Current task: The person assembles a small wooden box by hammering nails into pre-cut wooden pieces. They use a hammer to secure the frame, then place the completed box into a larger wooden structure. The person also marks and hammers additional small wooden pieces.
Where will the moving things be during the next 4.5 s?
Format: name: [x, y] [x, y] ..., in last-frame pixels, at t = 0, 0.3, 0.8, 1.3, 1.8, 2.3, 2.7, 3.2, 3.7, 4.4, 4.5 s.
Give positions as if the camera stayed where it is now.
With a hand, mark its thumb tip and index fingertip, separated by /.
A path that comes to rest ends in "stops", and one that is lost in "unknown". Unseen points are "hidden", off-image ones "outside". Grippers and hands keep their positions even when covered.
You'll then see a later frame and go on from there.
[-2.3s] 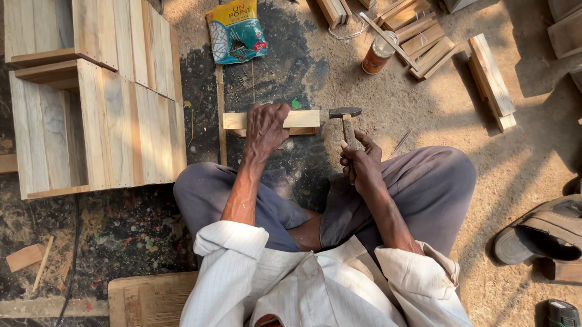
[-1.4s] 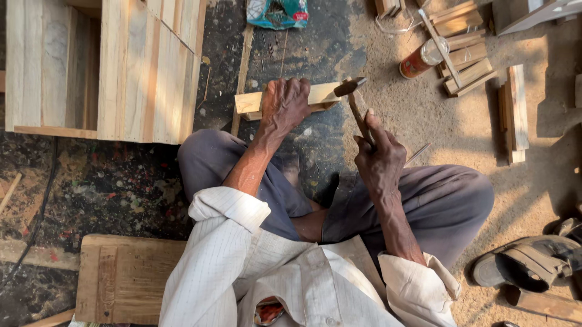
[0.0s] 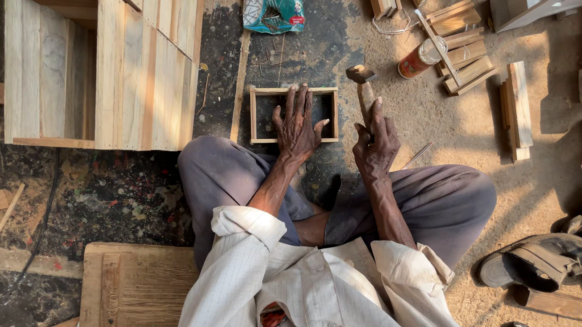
small rectangular wooden frame: [294, 115] [293, 117] [277, 102] [267, 88] [265, 67] [262, 42] [260, 33] [260, 26] [257, 24] [262, 30] [266, 35]
hammer with wooden handle: [366, 96] [353, 100] [351, 98] [338, 82] stops
left hand: [326, 119]/[308, 88] [319, 118]/[305, 90] [303, 107]/[288, 77] [238, 119]/[226, 94] [233, 82]/[229, 69] [228, 42]/[227, 47] [227, 35]/[227, 42] [222, 22]/[226, 35] [231, 30]/[210, 10] outside outside/[230, 12]
right hand: [360, 126]/[375, 99] [352, 129]/[357, 104] [340, 118]/[358, 94] [302, 117]/[310, 108] [311, 82]/[315, 68] [312, 49]/[316, 40] [310, 41]/[315, 33] [309, 34]/[312, 28] [301, 50]/[307, 24] [309, 10]/[307, 7] outside/[311, 4]

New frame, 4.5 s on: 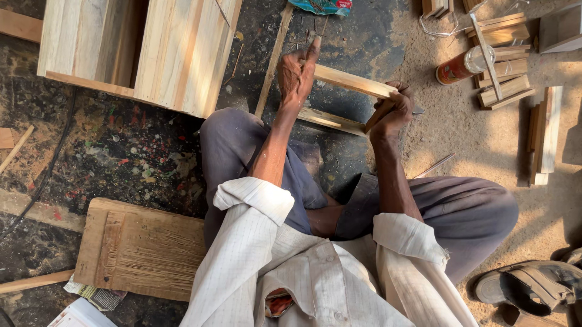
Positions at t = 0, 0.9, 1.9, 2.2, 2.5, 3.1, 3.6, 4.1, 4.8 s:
small rectangular wooden frame: [341, 100] [345, 100] [334, 85] [332, 87] [330, 90] [325, 90] [320, 91] [319, 89] [329, 78]
hammer with wooden handle: [409, 124] [409, 124] [403, 129] [436, 83] [391, 83] [383, 83] [389, 124] [385, 120] [387, 131]
left hand: [319, 39]/[308, 69] [317, 53]/[307, 74] [333, 62]/[321, 44] [340, 82]/[326, 54] [336, 84]/[325, 59] [329, 86]/[321, 59] [322, 87]/[314, 58] [323, 84]/[314, 55] [285, 51]/[283, 27]
right hand: [401, 80]/[393, 81] [408, 76]/[395, 89] [400, 125]/[406, 118] [414, 100]/[452, 72] [384, 102]/[395, 71] [381, 103]/[390, 71] [382, 128]/[399, 113] [376, 125]/[389, 103] [386, 132]/[398, 117]

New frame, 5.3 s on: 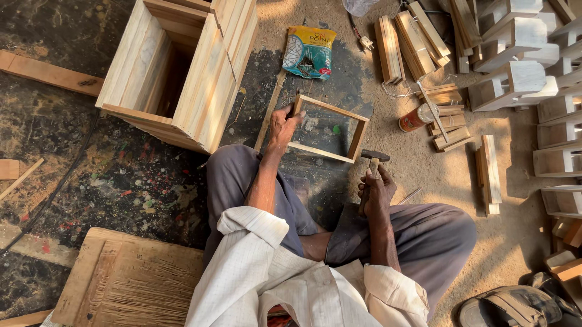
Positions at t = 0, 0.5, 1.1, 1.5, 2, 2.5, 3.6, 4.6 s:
small rectangular wooden frame: [327, 129] [338, 130] [334, 131] [336, 128] [336, 120] [312, 126] [302, 128] [294, 137]
hammer with wooden handle: [371, 175] [385, 143] [357, 128] [380, 144] [360, 167] [373, 164] [363, 150] [359, 159]
left hand: [305, 111]/[304, 104] [340, 122]/[332, 104] [342, 123]/[335, 107] [338, 122]/[332, 106] [316, 107]/[319, 95] [297, 129]/[301, 102] [316, 130]/[314, 122] [312, 158]/[308, 138]
right hand: [369, 171]/[378, 163] [375, 152]/[396, 132] [363, 144]/[357, 119] [370, 155]/[388, 134] [356, 179]/[368, 164] [367, 173]/[385, 158] [362, 162]/[369, 145] [349, 160]/[369, 150]

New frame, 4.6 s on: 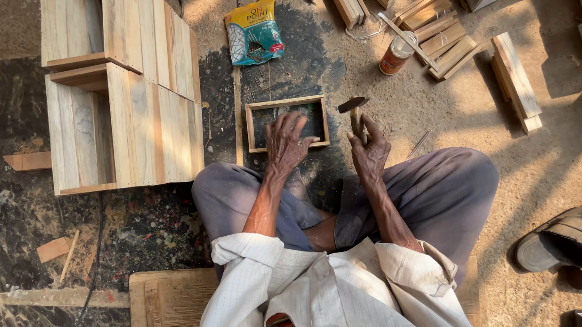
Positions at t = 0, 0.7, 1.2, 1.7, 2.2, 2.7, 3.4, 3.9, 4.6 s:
hammer with wooden handle: [357, 124] [341, 111] [360, 127] stops
left hand: [313, 138]/[303, 120] [304, 119]/[293, 94] [252, 95]/[245, 93] [254, 94]/[252, 103] [256, 95]/[254, 106] [250, 93]/[249, 98] [252, 98]/[252, 105] [246, 94]/[242, 91] [256, 97]/[247, 85]
right hand: [348, 129]/[365, 111] [346, 126]/[339, 100] [346, 136]/[347, 111] [325, 140]/[322, 140] [324, 140]/[325, 141] [322, 143]/[317, 131] [324, 145]/[318, 141] [318, 146]/[313, 121] [323, 133]/[325, 123]

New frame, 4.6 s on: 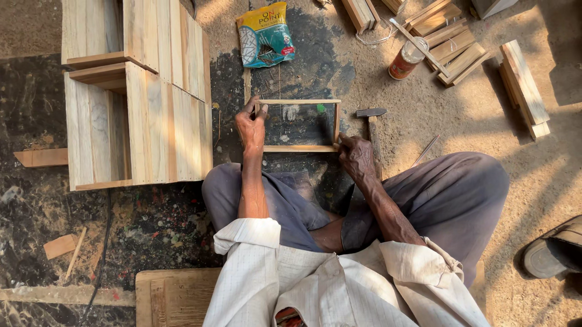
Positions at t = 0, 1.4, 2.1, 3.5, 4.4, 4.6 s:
small rectangular wooden frame: [298, 125] [299, 125] [292, 121] [292, 128] [292, 116] [295, 112]
hammer with wooden handle: [374, 136] [331, 114] [386, 131] [381, 145] [373, 128] [376, 134]
left hand: [268, 103]/[259, 91] [317, 116]/[305, 97] [255, 95]/[259, 97] [264, 103]/[248, 93] [305, 112]/[306, 112] [308, 106]/[309, 109]
right hand: [333, 140]/[336, 130] [357, 123]/[347, 105] [382, 137]/[396, 119] [334, 147]/[330, 127] [370, 143]/[383, 119] [379, 147]/[379, 130]

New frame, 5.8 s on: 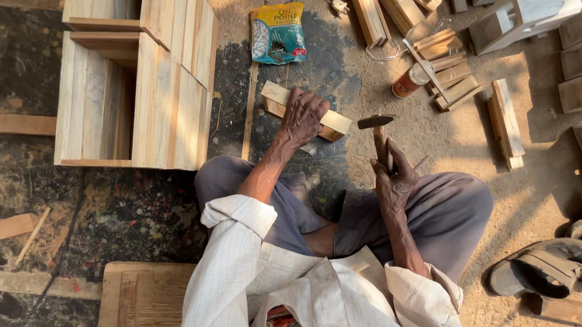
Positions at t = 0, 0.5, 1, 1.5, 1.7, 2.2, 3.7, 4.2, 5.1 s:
small rectangular wooden frame: [306, 112] [290, 120] [292, 124] [293, 129] [294, 128] [293, 128] [293, 126] [294, 124] [300, 121]
hammer with wooden handle: [381, 144] [370, 148] [369, 138] [348, 117] [344, 116] [367, 133] [365, 143] stops
left hand: [322, 110]/[324, 107] [320, 104]/[305, 98] [319, 119]/[302, 92] [312, 129]/[304, 101] [310, 127]/[304, 100] [310, 123]/[300, 95] [258, 97]/[254, 93] [245, 99]/[248, 105] [277, 117]/[262, 108]
right hand: [374, 160]/[394, 140] [362, 159]/[377, 144] [361, 154]/[382, 132] [349, 131]/[352, 111] [350, 130]/[349, 110] [360, 143]/[375, 123] [329, 143]/[322, 137] [324, 141]/[331, 125] [327, 141]/[332, 137]

